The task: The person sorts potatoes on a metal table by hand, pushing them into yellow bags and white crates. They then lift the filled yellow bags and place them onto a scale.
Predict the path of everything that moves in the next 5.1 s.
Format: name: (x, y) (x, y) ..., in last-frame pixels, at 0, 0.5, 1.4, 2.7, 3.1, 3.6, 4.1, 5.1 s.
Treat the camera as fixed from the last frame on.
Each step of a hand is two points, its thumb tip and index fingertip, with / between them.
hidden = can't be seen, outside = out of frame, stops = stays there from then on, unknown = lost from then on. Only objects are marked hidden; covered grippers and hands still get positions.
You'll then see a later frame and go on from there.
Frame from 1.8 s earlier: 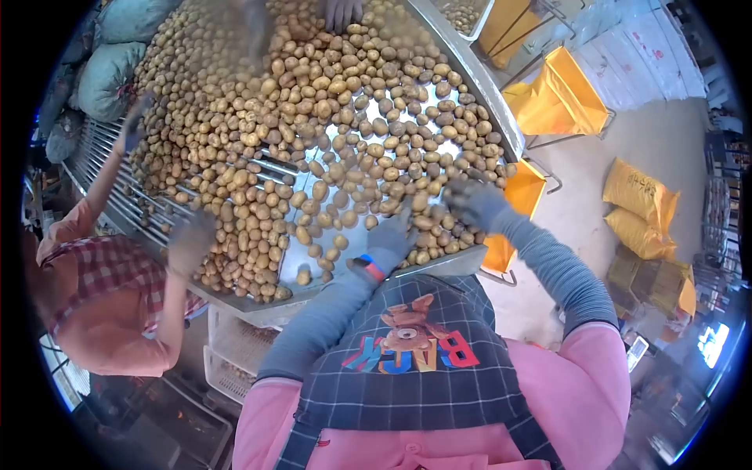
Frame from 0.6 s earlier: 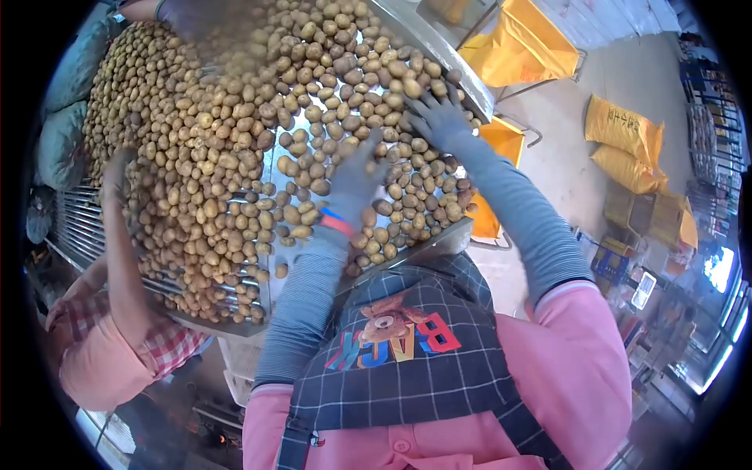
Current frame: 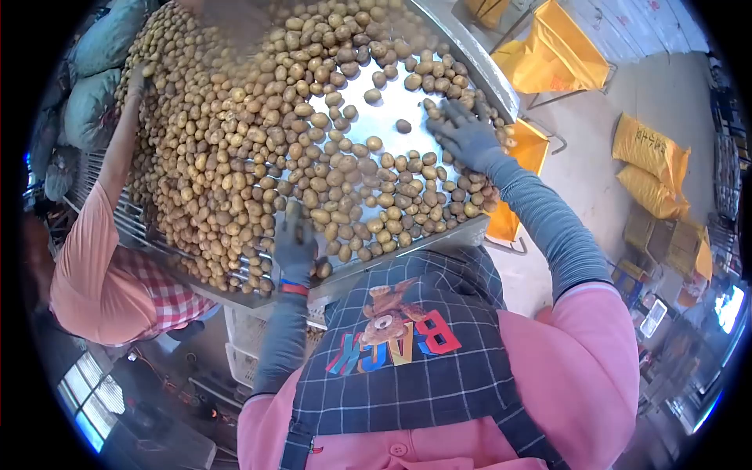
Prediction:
handful of potatoes: hidden (305, 275) (312, 258) (287, 277) hidden hidden hidden hidden
left hand: (309, 226)/(295, 206) (285, 260)/(301, 235) (330, 258)/(318, 233) (262, 290)/(273, 257) (277, 411)/(273, 402) (285, 304)/(260, 310) (254, 183)/(222, 177) (321, 268)/(298, 243)
right hand: (442, 136)/(431, 119) (394, 209)/(380, 197) (367, 160)/(362, 145) (312, 224)/(306, 220) (257, 205)/(246, 180) (315, 281)/(295, 276) (439, 131)/(432, 123) (437, 222)/(424, 201)

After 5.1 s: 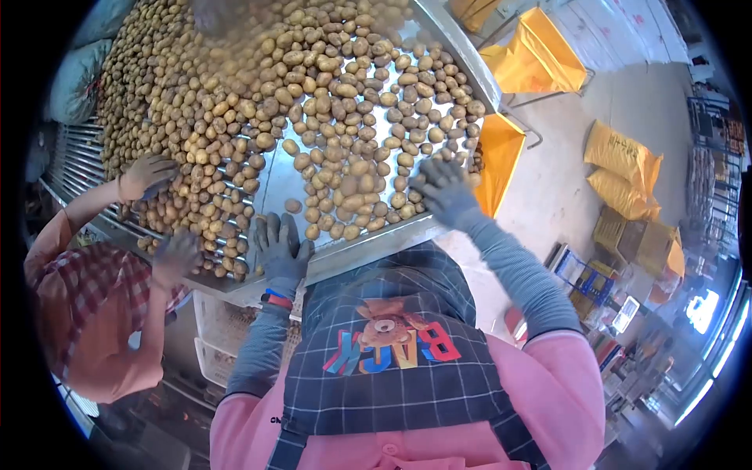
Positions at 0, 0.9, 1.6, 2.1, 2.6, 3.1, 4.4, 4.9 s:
left hand: (307, 244)/(285, 216) (448, 176)/(438, 139) (373, 225)/(375, 182) (267, 136)/(256, 101) (324, 245)/(322, 205) (378, 220)/(384, 175) (440, 191)/(443, 161) (295, 258)/(296, 220)
right hand: (424, 199)/(412, 178) (434, 39)/(436, 34) (449, 107)/(442, 84) (411, 154)/(395, 133) (346, 151)/(346, 122) (457, 102)/(454, 78) (354, 71)/(361, 49) (431, 180)/(415, 157)

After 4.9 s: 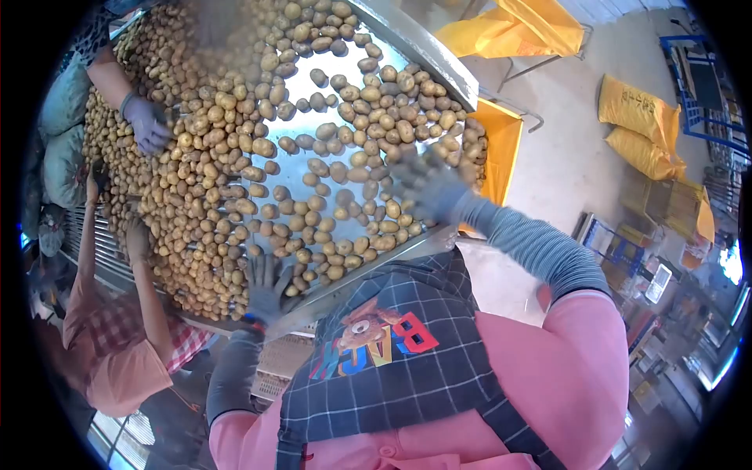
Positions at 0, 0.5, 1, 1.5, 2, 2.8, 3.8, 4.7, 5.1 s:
left hand: (296, 298)/(287, 266) (305, 125)/(304, 107) (286, 240)/(273, 213) (319, 291)/(278, 266) (404, 198)/(401, 164) (400, 180)/(404, 148) (300, 292)/(266, 274) (312, 265)/(301, 248) (274, 268)/(290, 245)
right hand: (408, 210)/(386, 189) (287, 67)/(292, 44) (357, 177)/(343, 161) (382, 245)/(358, 228) (333, 92)/(345, 68) (373, 71)/(370, 44) (444, 223)/(436, 216) (375, 191)/(363, 177) (349, 184)/(336, 157)

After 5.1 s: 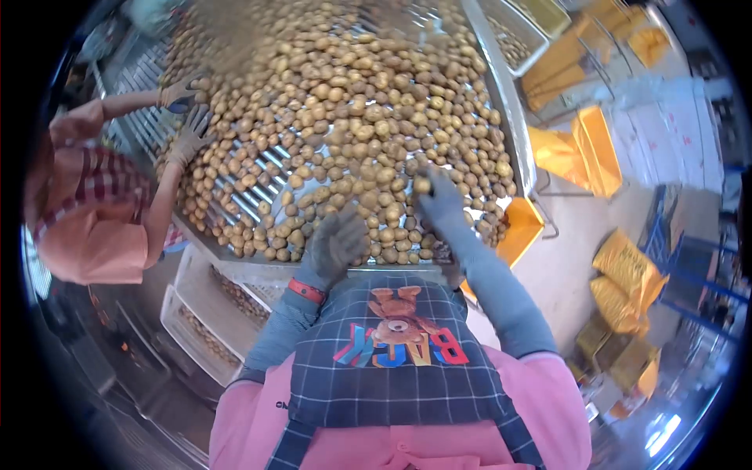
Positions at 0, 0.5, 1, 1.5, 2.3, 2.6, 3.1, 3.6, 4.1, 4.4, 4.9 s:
yellow bag on metal stand: (515, 235) (515, 235) (515, 235) (515, 235) (515, 235) (515, 235) (515, 235) (515, 235) (515, 235) (517, 250) (498, 246)
small potato: (422, 184) (196, 326) hidden hidden hidden hidden hidden hidden hidden hidden hidden
left hand: (326, 214)/(345, 207) (183, 333)/(187, 314) (299, 231)/(275, 199) (454, 238)/(472, 208) (443, 238)/(468, 218) (397, 115)/(406, 95) (377, 248)/(391, 210) (441, 283)/(455, 271) (407, 260)/(427, 221) (470, 264)/(498, 236) (498, 220)/(511, 204)
right hand: (419, 193)/(422, 168) (427, 191)/(427, 176) (355, 249)/(342, 239) (479, 116)/(482, 105) (472, 138)/(476, 113) (402, 100)/(413, 88) (455, 230)/(453, 219) (431, 171)/(442, 149) (508, 264)/(510, 252) (558, 235)/(559, 226) (540, 211)/(539, 207)

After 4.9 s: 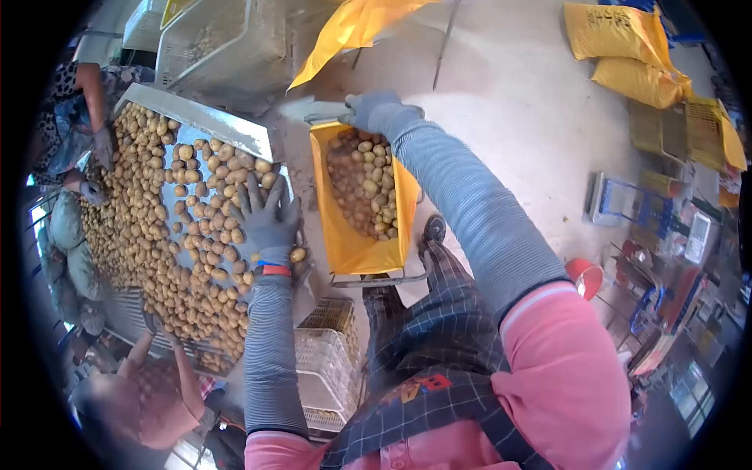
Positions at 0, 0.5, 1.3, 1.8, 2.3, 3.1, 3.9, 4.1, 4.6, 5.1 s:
yellow bag on metal stand: (364, 194) (468, 206) (557, 101) (548, 106) stops
yellow bag on metal stand: (358, 26) (358, 26) (358, 26) (358, 26) (357, 33) (367, 200) (378, 196) (371, 192) (370, 190) (290, 233)
left hand: (293, 202)/(279, 179) (286, 205)/(273, 178) (292, 205)/(272, 181) (296, 203)/(271, 184) (287, 202)/(265, 184) (241, 354)/(208, 338) (257, 303)/(234, 276) (248, 335)/(216, 313) (289, 282)/(263, 235) (188, 239)/(173, 218)
right hand: (345, 121)/(354, 111) (557, 199)/(555, 194) (587, 152)/(588, 162) outside (439, 53)/(422, 52) (389, 271)/(379, 265) (381, 292)/(381, 285) (370, 286)/(370, 278) (381, 262)/(370, 261) (166, 180)/(172, 159)

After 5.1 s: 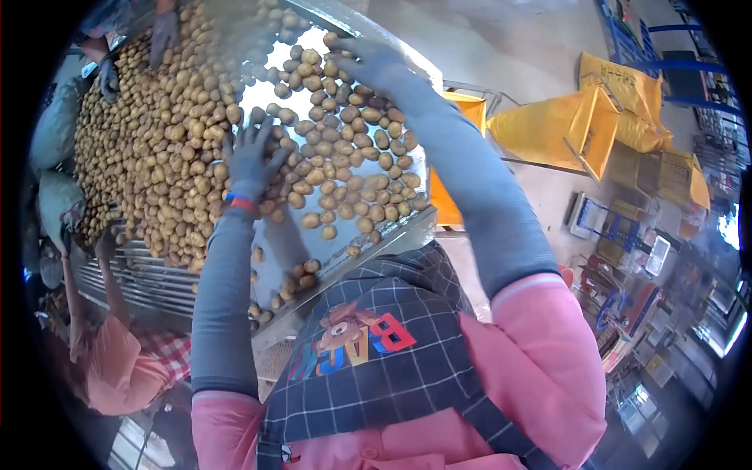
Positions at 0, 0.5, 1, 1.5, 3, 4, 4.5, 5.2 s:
left hand: (281, 149)/(271, 118) (361, 253)/(344, 213) (311, 188)/(303, 162) (271, 271)/(236, 270) (306, 273)/(298, 246) (236, 339)/(221, 346) (225, 218)/(199, 216) (244, 274)/(247, 258)
right hand: (334, 64)/(336, 49) (440, 184)/(436, 152) (447, 234)/(440, 229) (353, 146)/(349, 141) (290, 216)/(284, 199) (291, 298)/(272, 297) (348, 91)/(345, 82) (378, 144)/(368, 133)

